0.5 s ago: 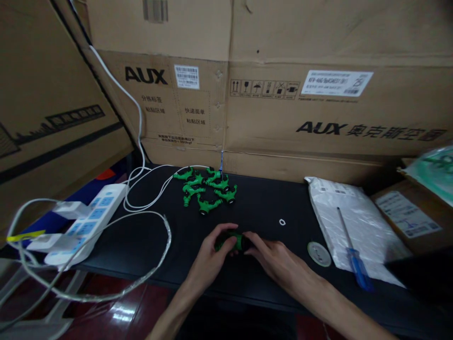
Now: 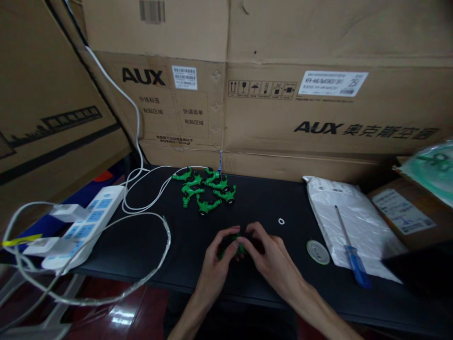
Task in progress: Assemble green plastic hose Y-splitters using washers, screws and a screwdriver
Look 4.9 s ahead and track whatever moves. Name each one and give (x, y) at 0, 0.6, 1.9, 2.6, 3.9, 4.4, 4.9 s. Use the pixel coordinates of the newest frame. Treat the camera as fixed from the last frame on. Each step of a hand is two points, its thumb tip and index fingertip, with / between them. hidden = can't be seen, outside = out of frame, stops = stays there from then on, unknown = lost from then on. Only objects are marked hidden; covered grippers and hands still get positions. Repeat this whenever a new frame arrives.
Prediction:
left hand: (236, 240)/(238, 232) (232, 238)/(233, 228) (237, 248)/(239, 235) (232, 244)/(234, 232) (234, 242)/(236, 231) (235, 244)/(236, 231) (237, 250)/(238, 234)
right hand: (239, 239)/(243, 243) (253, 237)/(247, 239) (248, 255)/(244, 254) (243, 256)/(238, 245) (246, 247)/(249, 254) (244, 265)/(237, 247) (245, 263)/(243, 251)

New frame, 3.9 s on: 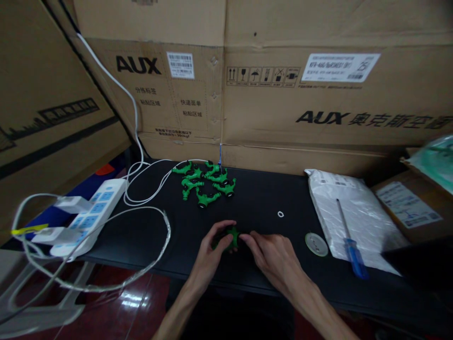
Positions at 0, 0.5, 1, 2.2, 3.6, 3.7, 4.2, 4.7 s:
green plastic hose Y-splitter: (232, 237) (233, 237) (234, 239) (235, 237) (236, 239) (237, 238) (238, 240) (233, 246)
small white ring washer: (280, 214) (280, 214) (280, 214) (252, 239) (238, 246) (238, 246) (238, 243) (242, 241)
left hand: (232, 233)/(234, 224) (233, 236)/(234, 223) (235, 242)/(236, 226) (232, 231)/(237, 224) (233, 246)/(240, 238) (233, 244)/(240, 237) (235, 239)/(241, 235) (238, 253)/(243, 233)
right hand: (244, 238)/(247, 245) (242, 256)/(235, 238) (242, 254)/(241, 243) (253, 233)/(253, 237) (239, 249)/(235, 243) (240, 249)/(235, 240) (238, 254)/(238, 237) (242, 252)/(242, 237)

